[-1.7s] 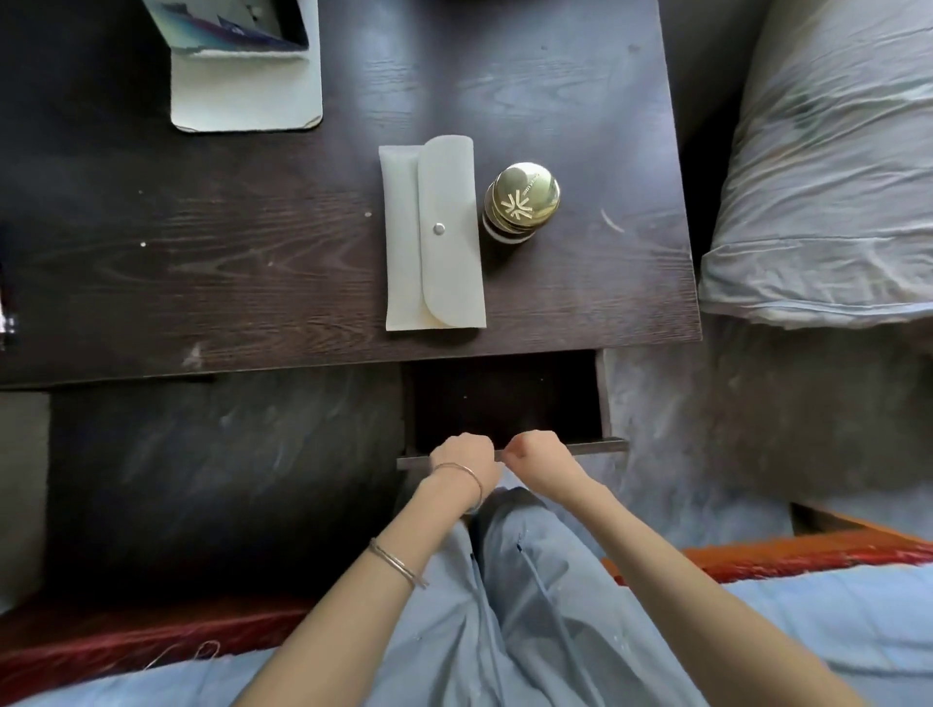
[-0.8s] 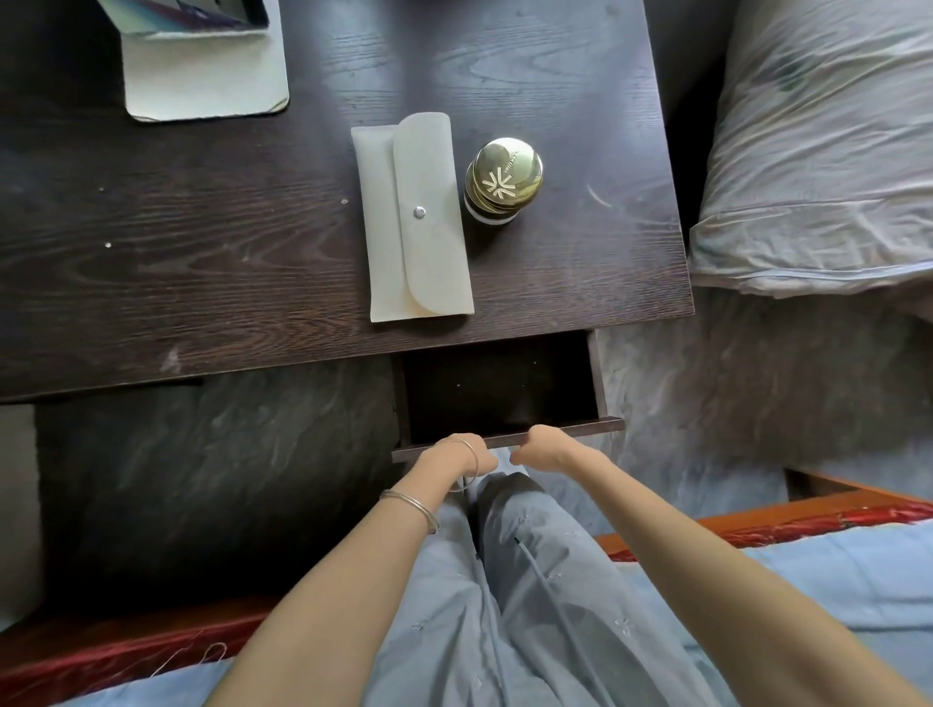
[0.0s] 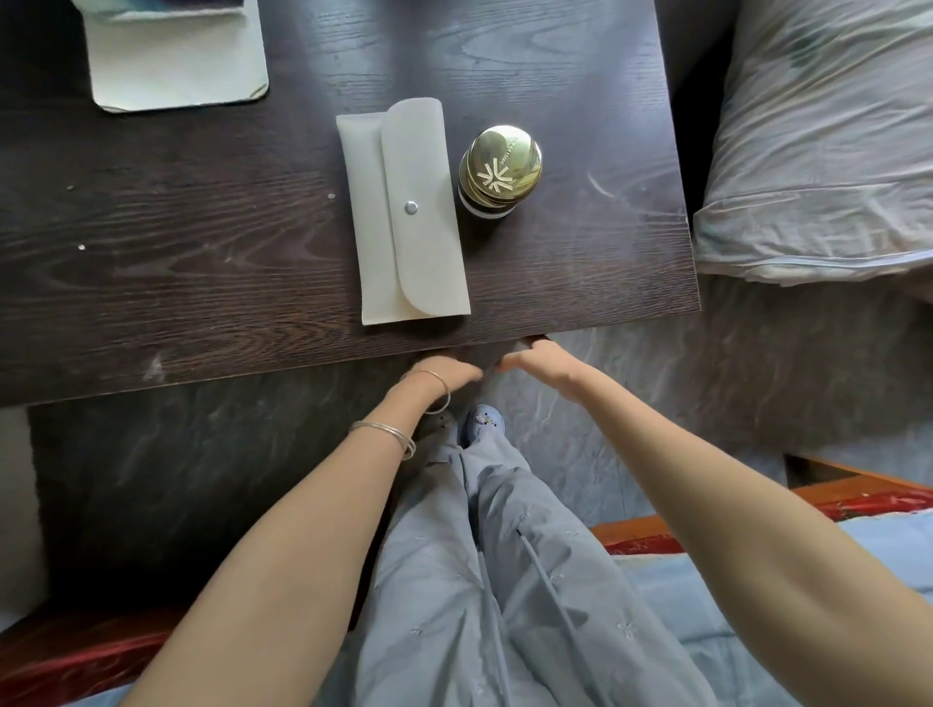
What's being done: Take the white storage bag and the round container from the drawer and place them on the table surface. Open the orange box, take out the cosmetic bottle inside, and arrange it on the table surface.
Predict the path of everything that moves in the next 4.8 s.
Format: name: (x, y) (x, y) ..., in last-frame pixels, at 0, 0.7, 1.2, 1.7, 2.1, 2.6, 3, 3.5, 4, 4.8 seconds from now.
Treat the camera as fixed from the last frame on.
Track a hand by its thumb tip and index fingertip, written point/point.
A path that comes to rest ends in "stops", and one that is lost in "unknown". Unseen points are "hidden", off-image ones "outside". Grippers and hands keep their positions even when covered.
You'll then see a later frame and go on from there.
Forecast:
orange tin box base: hidden hidden outside outside outside outside outside outside outside (176, 219)
orange tin lid: hidden hidden outside outside outside outside outside outside outside (144, 181)
left hand: (481, 370)/(453, 364) (492, 370)/(491, 349) (490, 497)/(480, 414) outside/(188, 606) outside outside outside outside outside (154, 172)/(51, 120)
right hand: (492, 366)/(503, 355) (493, 379)/(506, 343) (558, 545)/(535, 385) outside/(288, 497) outside outside outside outside outside (134, 164)/(122, 139)

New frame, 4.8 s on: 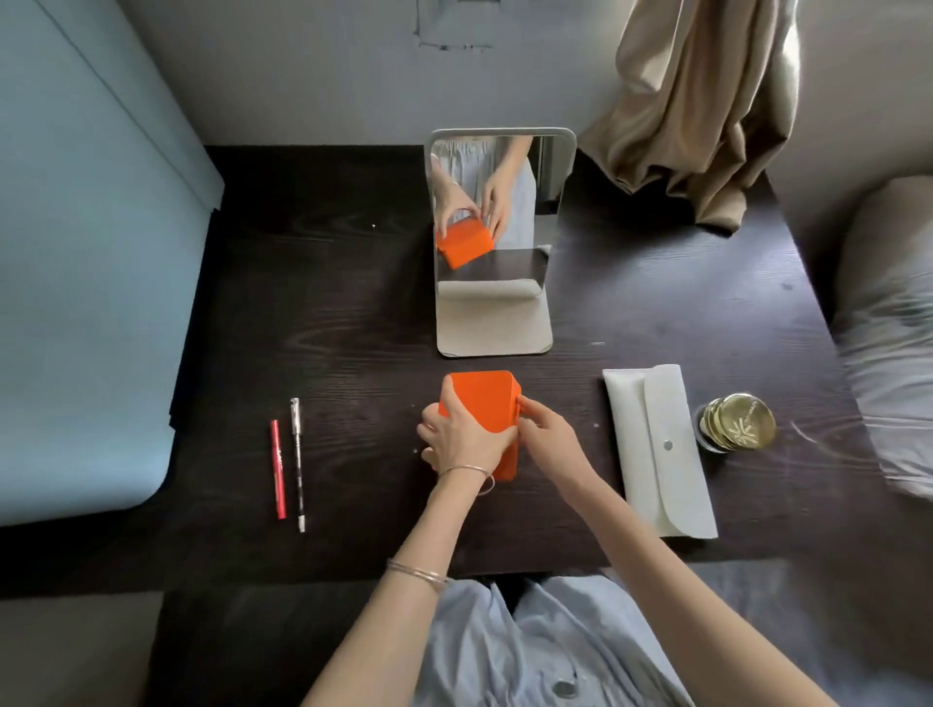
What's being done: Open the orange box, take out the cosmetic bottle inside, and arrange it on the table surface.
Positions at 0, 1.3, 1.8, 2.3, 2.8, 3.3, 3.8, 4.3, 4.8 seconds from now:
orange tin box base: (488, 437) (510, 426) (482, 427) (470, 422) (478, 418) (491, 425) (480, 412) stops
orange tin lid: (480, 413) (481, 392) (464, 424) (456, 428) (446, 424) (425, 427) (418, 420) stops
gold lipstick tube: hidden hidden hidden hidden (468, 442) (468, 442) (468, 442) (465, 426) (467, 409)
black lipstick cap: hidden hidden hidden hidden (483, 427) (483, 427) (483, 427) (479, 431) (485, 405)
left hand: (519, 422)/(445, 377) (525, 404)/(445, 386) (491, 429)/(445, 392) (482, 441)/(460, 383) (472, 434)/(457, 377) (413, 419)/(425, 411) (410, 427)/(405, 405) (456, 437)/(457, 428) (478, 438)/(469, 416)
right hand: (523, 423)/(502, 398) (509, 383)/(512, 371) (453, 402)/(453, 387) (456, 417)/(464, 387) (486, 418)/(471, 405) (521, 424)/(516, 414) (478, 432)/(501, 419) (463, 446)/(477, 447) (466, 423)/(465, 418)

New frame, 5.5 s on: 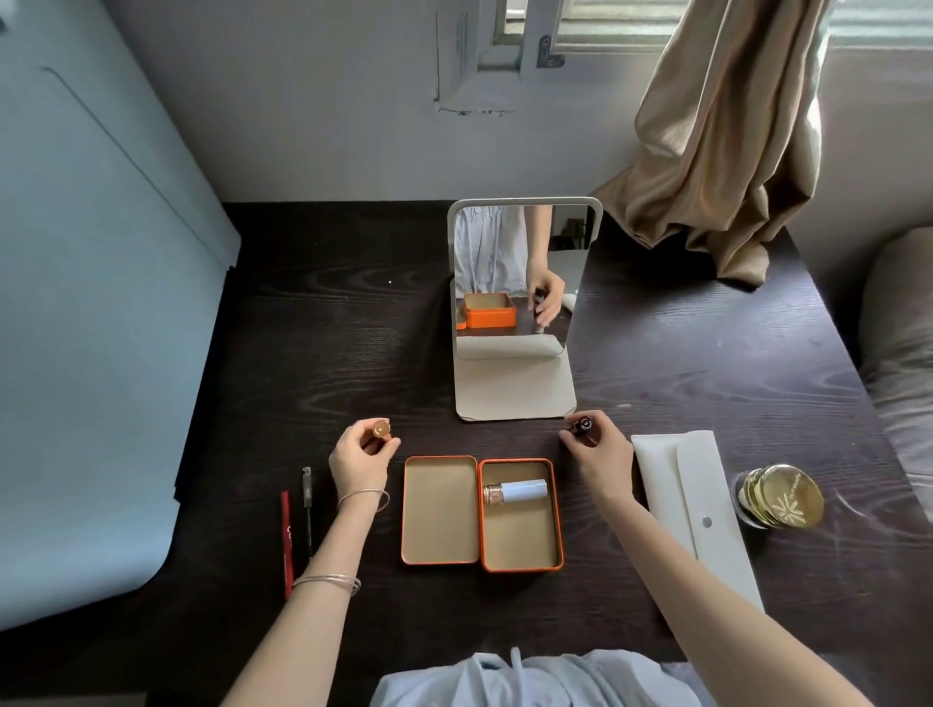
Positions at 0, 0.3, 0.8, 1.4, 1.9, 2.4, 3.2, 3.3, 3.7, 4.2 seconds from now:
orange tin box base: (520, 515) (520, 515) (520, 515) (520, 515) (520, 515) (520, 515) (520, 515) (520, 515) (526, 549) (504, 531)
orange tin lid: (440, 510) (440, 510) (440, 510) (440, 510) (441, 516) (428, 522) (515, 511) (515, 514) (524, 525) (501, 498)
coral lipstick with rose-gold base: (493, 494) (493, 494) (493, 479) (556, 477) (610, 519) (617, 515) (627, 508) stops
left hand: (398, 444)/(388, 424) (397, 434)/(378, 408) (388, 427)/(387, 409) (402, 446)/(376, 410) (425, 499)/(405, 501) (377, 488)/(376, 476) (498, 500)/(481, 506) (493, 501)/(474, 504) (498, 524)/(478, 525) (481, 482)/(464, 463)
right hand: (563, 436)/(568, 424) (559, 448)/(590, 421) (519, 503)/(507, 488) (534, 483)/(540, 471) (617, 513)/(608, 510) (588, 486)/(596, 474) (535, 498)/(553, 492) (527, 514)/(550, 499) (550, 532)/(559, 505) (523, 516)/(538, 460)

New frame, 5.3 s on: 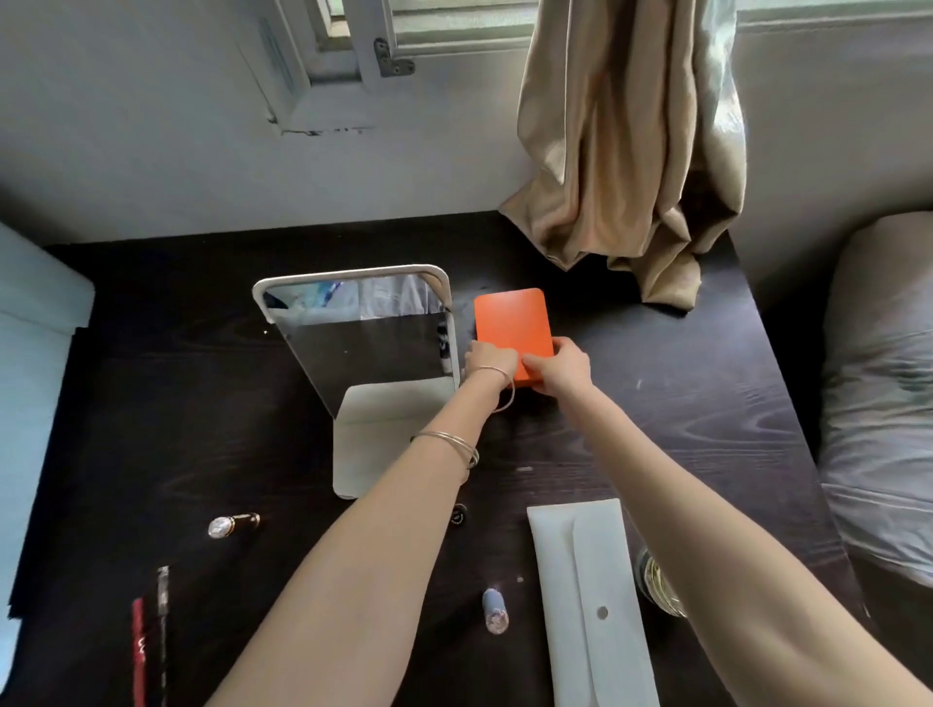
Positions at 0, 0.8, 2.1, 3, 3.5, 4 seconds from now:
coral lipstick with rose-gold base: (497, 622) (497, 622) (497, 622) (497, 622) (497, 615) (419, 662)
pale blue lipstick cap: (493, 603) (493, 603) (493, 603) (493, 603) (487, 601) (450, 599)
left hand: (511, 359)/(482, 351) (513, 387)/(504, 388) (287, 348)/(330, 351) (284, 429)/(292, 410) (486, 635)/(499, 581) (454, 637)/(464, 634)
right hand: (516, 353)/(543, 342) (504, 381)/(551, 318) (451, 344)/(446, 346) (496, 387)/(477, 378) (532, 612)/(502, 581) (417, 599)/(445, 619)

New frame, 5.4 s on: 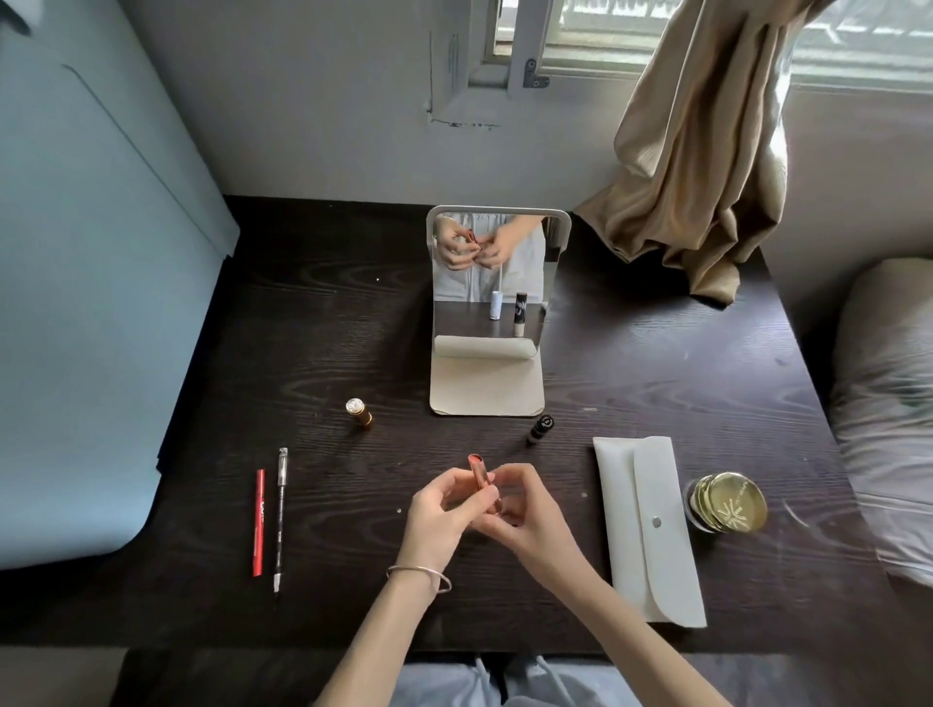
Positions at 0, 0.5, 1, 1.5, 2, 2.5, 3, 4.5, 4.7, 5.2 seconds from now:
dark red lipstick with pale base: (534, 437) (534, 437) (534, 437) (534, 437) (534, 437) (534, 437) (534, 437) (526, 428) (514, 428) (523, 450)
black lipstick cap: (544, 424) (544, 424) (544, 424) (544, 424) (544, 424) (544, 424) (544, 424) (508, 404) (497, 408) (500, 431)
coral lipstick with rose-gold base: (483, 477) (480, 453) (486, 450) (488, 443) (484, 430) (500, 414) (565, 363) (557, 352) stops
left hand: (494, 492)/(495, 487) (490, 448)/(488, 450) (491, 439)/(489, 441) (492, 432)/(490, 434) (490, 425)/(490, 429) (508, 412)/(507, 418) (528, 407)/(517, 380) (520, 410)/(533, 409) (506, 410)/(523, 411) (509, 422)/(523, 438)
right hand: (469, 520)/(486, 482) (497, 469)/(499, 455) (508, 450)/(489, 448) (505, 447)/(492, 440) (501, 446)/(493, 436) (499, 446)/(501, 430) (552, 380)/(557, 363) (509, 427)/(498, 417) (505, 428)/(491, 423) (503, 451)/(521, 432)

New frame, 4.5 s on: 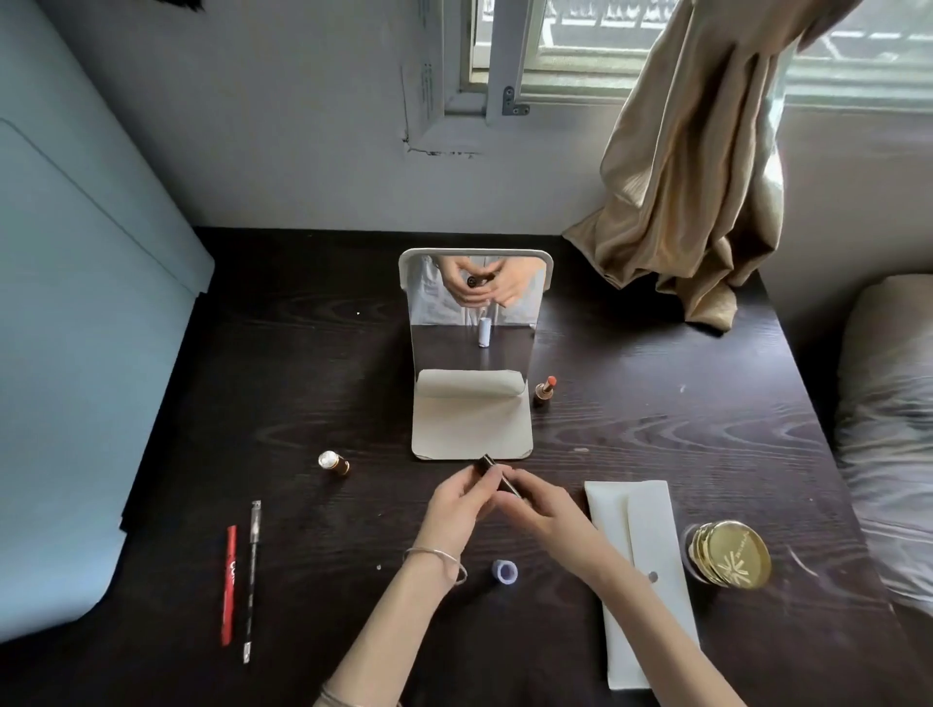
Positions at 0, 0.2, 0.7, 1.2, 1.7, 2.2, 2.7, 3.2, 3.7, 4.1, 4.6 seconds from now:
dark red lipstick with pale base: (509, 485) (495, 489) (506, 511) (508, 495) (507, 498) (487, 482) (493, 490) (493, 494) (487, 492) (539, 448) (549, 412)
black lipstick cap: (487, 465) (474, 474) (478, 497) (414, 456) (429, 538) hidden hidden hidden hidden (427, 545) hidden
left hand: (500, 470)/(515, 468) (485, 471)/(503, 473) (489, 483)/(504, 501) (425, 445)/(419, 462) (432, 541)/(435, 522) (494, 489)/(496, 478) (499, 471)/(491, 477) (502, 473)/(493, 480) (502, 472)/(487, 482) (561, 483)/(516, 438) (490, 497)/(488, 470)
right hand: (489, 490)/(477, 478) (483, 494)/(468, 488) (482, 518)/(503, 491) (504, 511)/(498, 512) (504, 518)/(493, 506) (487, 503)/(492, 496) (514, 491)/(500, 478) (519, 503)/(498, 483) (486, 522)/(487, 490) (531, 478)/(525, 453) (545, 420)/(547, 406)

